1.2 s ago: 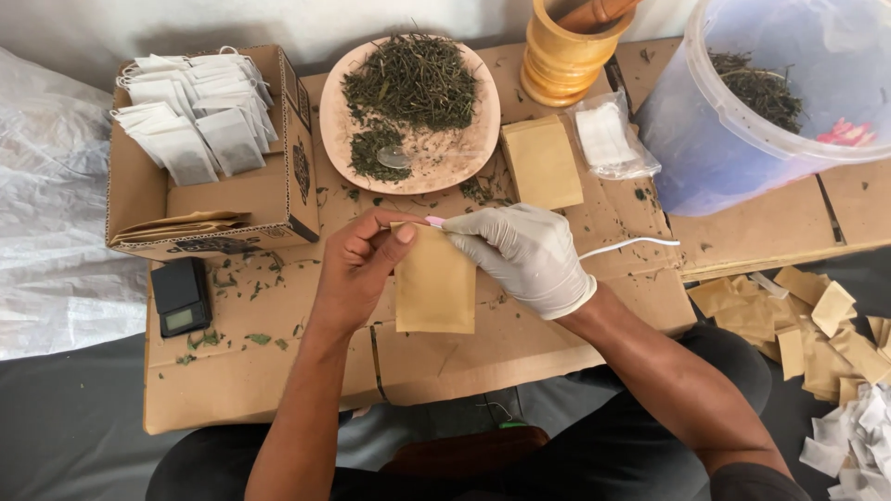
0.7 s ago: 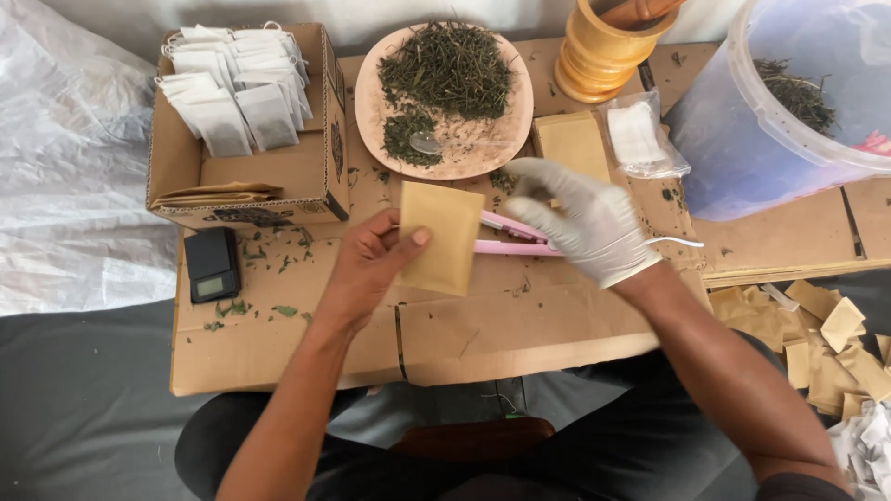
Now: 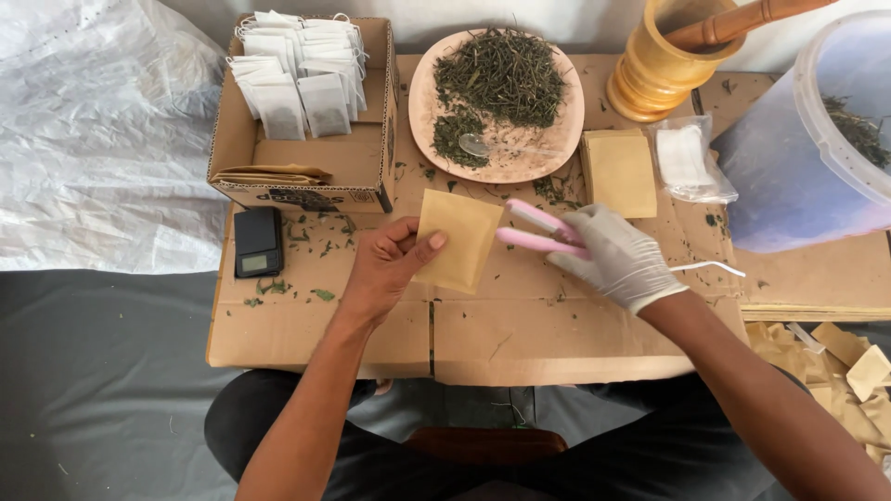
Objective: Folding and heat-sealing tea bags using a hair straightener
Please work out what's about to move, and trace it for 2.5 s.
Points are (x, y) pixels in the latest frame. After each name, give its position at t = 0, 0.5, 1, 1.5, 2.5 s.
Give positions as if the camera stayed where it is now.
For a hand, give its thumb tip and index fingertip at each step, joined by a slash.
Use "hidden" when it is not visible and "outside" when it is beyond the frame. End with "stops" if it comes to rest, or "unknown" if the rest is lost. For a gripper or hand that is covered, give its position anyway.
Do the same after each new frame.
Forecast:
brown paper tea pouch: (457, 241) (476, 241) (490, 253) (490, 259) (491, 265)
pink hair straightener: (546, 232) (560, 231) (520, 226) (517, 230) (516, 233)
left hand: (447, 236)/(448, 227) (462, 245)/(468, 230) (474, 244)/(481, 230) (476, 247)/(483, 237) (477, 253)/(483, 249)
right hand: (549, 261)/(562, 222) (563, 267)/(552, 198) (526, 256)/(526, 217) stops

